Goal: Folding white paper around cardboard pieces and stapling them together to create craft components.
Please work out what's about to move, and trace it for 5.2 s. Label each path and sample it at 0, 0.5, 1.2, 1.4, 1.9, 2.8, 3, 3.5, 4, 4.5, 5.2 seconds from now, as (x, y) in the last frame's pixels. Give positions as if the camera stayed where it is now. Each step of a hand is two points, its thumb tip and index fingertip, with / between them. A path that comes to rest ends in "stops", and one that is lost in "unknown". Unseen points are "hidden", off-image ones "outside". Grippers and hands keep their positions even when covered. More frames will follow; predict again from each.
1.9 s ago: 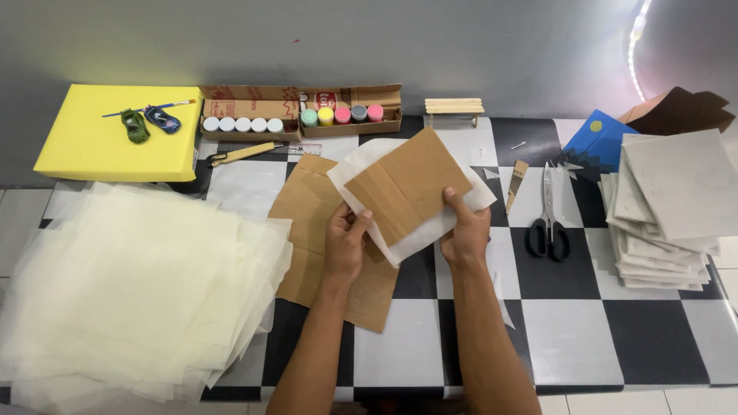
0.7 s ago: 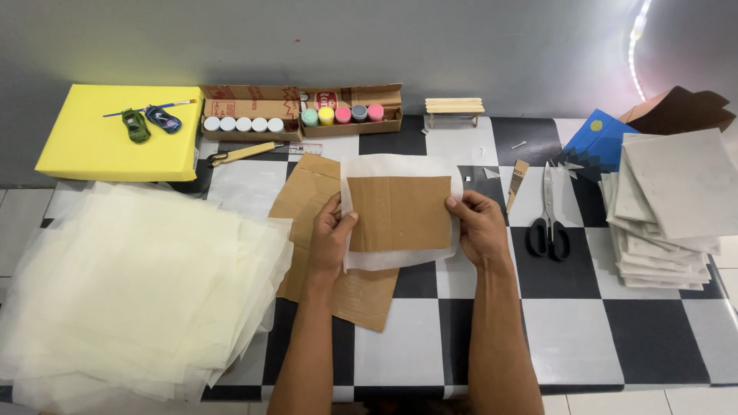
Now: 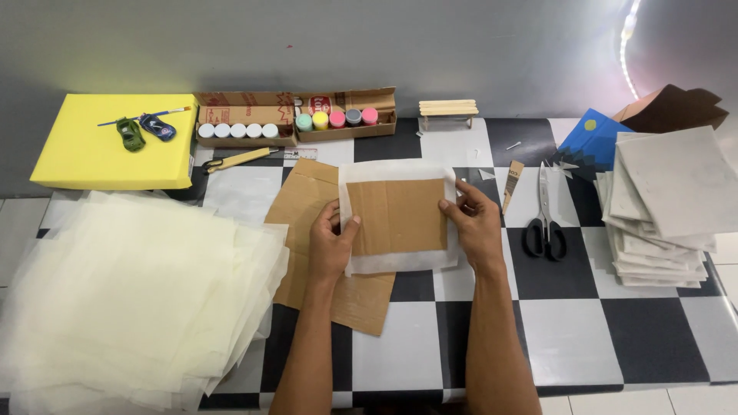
cardboard piece with white paper wrapping: (398, 217) (400, 227) (397, 220) (394, 217) (396, 216) (395, 200) (401, 168) (404, 155) (380, 161) (364, 166) (324, 159)
small purple stapler: hidden hidden hidden hidden hidden hidden hidden (468, 224) (468, 224) (468, 224) (456, 212)
left hand: (358, 217)/(355, 200) (360, 220)/(360, 200) (358, 218)/(355, 195) (354, 218)/(350, 193) (356, 217)/(352, 192) (325, 209)/(339, 186) (302, 215)/(351, 193) (371, 220)/(383, 210) (406, 220)/(384, 197) (387, 212)/(373, 198) (342, 204)/(342, 212)
right hand: (441, 204)/(449, 184) (446, 216)/(456, 170) (444, 208)/(451, 176) (450, 204)/(450, 175) (450, 209)/(450, 174) (438, 202)/(438, 202) (442, 193)/(440, 193) (438, 192)/(438, 191) (411, 198)/(413, 199) (394, 204)/(396, 205) (467, 202)/(465, 193)

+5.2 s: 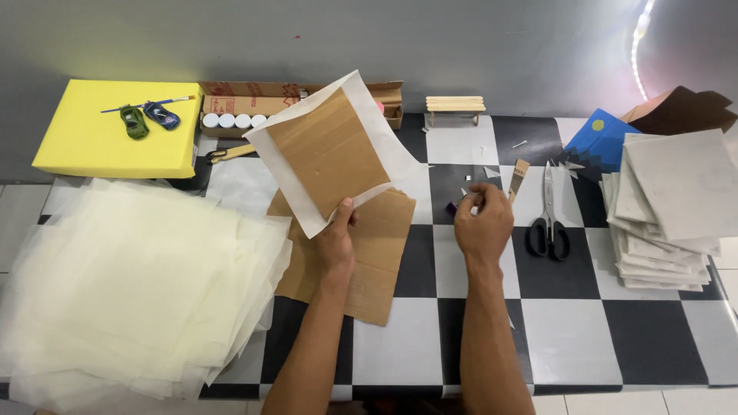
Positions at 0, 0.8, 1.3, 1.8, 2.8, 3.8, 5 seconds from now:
cardboard piece with white paper wrapping: (331, 153) (341, 154) (355, 157) (361, 160) (354, 161) (360, 158) (391, 242)
small purple stapler: (464, 210) (388, 214) (381, 211) (383, 210) (378, 212) (464, 210) (464, 210)
left hand: (347, 199)/(347, 207) (358, 195)/(354, 201) (372, 200)/(354, 188) (376, 210)/(361, 199) (370, 196)/(351, 189) (373, 202)/(367, 205) (347, 204)/(350, 195)
right hand: (473, 200)/(471, 191) (379, 222)/(382, 209) (380, 209)/(377, 227) (379, 209)/(378, 232) (380, 209)/(377, 233) (406, 204)/(410, 197) (427, 211)/(427, 202)

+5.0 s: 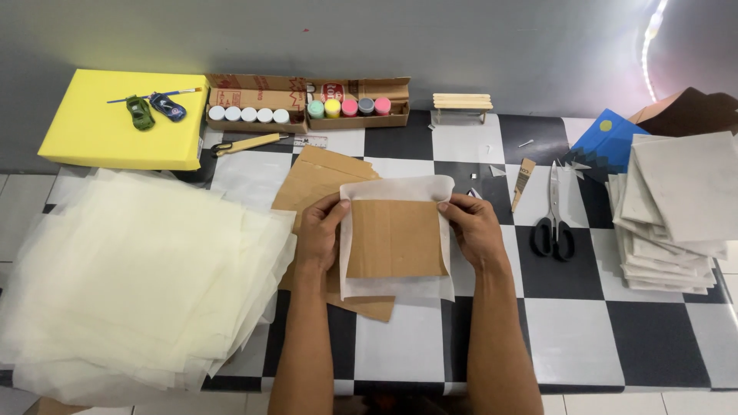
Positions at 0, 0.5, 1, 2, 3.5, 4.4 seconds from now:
cardboard piece with white paper wrapping: (395, 239) (398, 236) (387, 241) (370, 164) (356, 145) (355, 144)
small purple stapler: (473, 196) (473, 196) (473, 196) (473, 196) (474, 204) (414, 213)
left hand: (353, 200)/(355, 191) (351, 208)/(356, 195) (341, 207)/(343, 197) (408, 212)/(401, 201) (362, 193)/(366, 205) (362, 195)/(365, 205)
right hand: (433, 208)/(433, 199) (437, 198)/(437, 191) (436, 209)/(436, 206) (428, 194)/(447, 177) (456, 198)/(478, 185) (391, 220)/(401, 199)

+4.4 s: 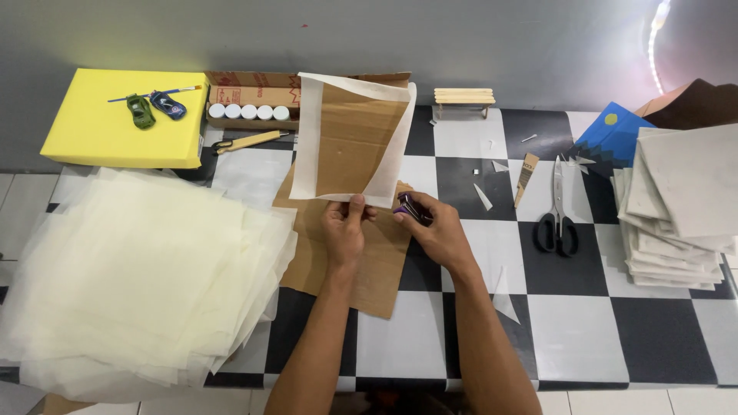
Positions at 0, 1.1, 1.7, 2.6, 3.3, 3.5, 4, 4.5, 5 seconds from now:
cardboard piece with white paper wrapping: (355, 141) (377, 142) (369, 146) (399, 171) (379, 161) (360, 172) (346, 163) stops
small purple stapler: (413, 210) (404, 213) (458, 203) (469, 217) stops
left hand: (363, 192)/(366, 202) (375, 198)/(376, 209) (356, 194)/(367, 197) (362, 206)/(370, 192) (298, 193)/(359, 177) (393, 188)/(393, 190) (372, 198)/(376, 208) (395, 203)/(388, 200) (395, 197)/(371, 200)
right hand: (392, 216)/(402, 195) (391, 208)/(398, 227) (438, 207)/(465, 190) (465, 189)/(468, 193) (433, 189)/(429, 192) (414, 194)/(411, 198) (395, 198)/(397, 203) (395, 199)/(396, 206) (389, 201)/(391, 208)

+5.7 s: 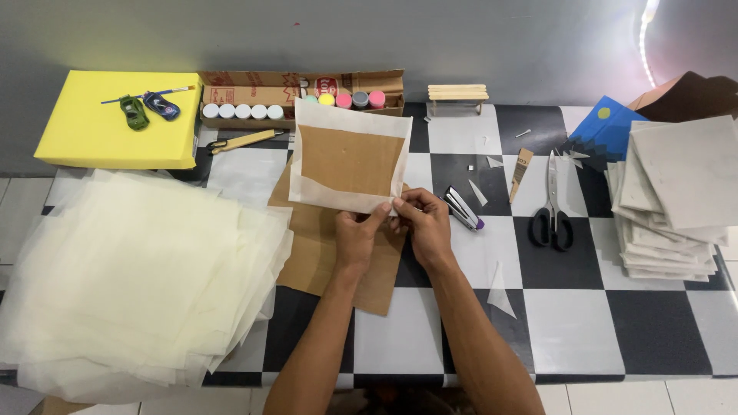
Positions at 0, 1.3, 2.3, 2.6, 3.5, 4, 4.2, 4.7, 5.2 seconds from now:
cardboard piece with white paper wrapping: (348, 159) (321, 158) (349, 158) (350, 161) (351, 158) (353, 154) (364, 161) stops
small purple stapler: (462, 209) (426, 197) (403, 214) (403, 216) (398, 215) (438, 186) (435, 188) (395, 204) (389, 201)
left hand: (398, 203)/(388, 199) (374, 189)/(358, 183) (389, 208)/(380, 189) (387, 214)/(376, 186) (389, 206)/(382, 187) (380, 204)/(345, 187) (370, 213)/(314, 175) (401, 210)/(385, 189) (391, 206)/(387, 201)
right hand: (395, 201)/(395, 201) (414, 202)/(427, 177) (382, 219)/(391, 198) (388, 221)/(392, 213) (388, 219)/(392, 213) (441, 189)/(440, 169) (440, 188)/(435, 166) (405, 204)/(404, 179) (397, 206)/(398, 183)

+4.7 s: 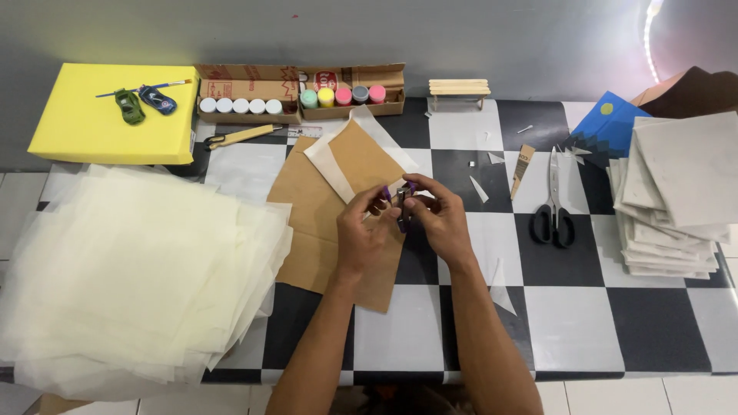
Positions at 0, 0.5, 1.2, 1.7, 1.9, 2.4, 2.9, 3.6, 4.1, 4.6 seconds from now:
small purple stapler: (400, 202) (394, 198) (385, 203) (386, 207) (385, 209) (384, 210) (385, 211) (375, 210) (363, 214) (357, 217)
left hand: (403, 208)/(387, 186) (393, 203)/(389, 198) (385, 206)/(376, 204) (387, 211)/(378, 207) (388, 212)/(378, 207) (388, 213)/(377, 208) (388, 212)/(380, 206) (348, 203)/(358, 197) (328, 191)/(338, 185) (314, 194)/(331, 188)
right hand: (407, 201)/(407, 176) (399, 203)/(400, 180) (387, 210)/(394, 191) (388, 214)/(389, 199) (390, 214)/(389, 201) (393, 214)/(386, 202) (391, 213)/(388, 203) (412, 212)/(406, 202) (410, 228)/(398, 222) (393, 243)/(386, 228)

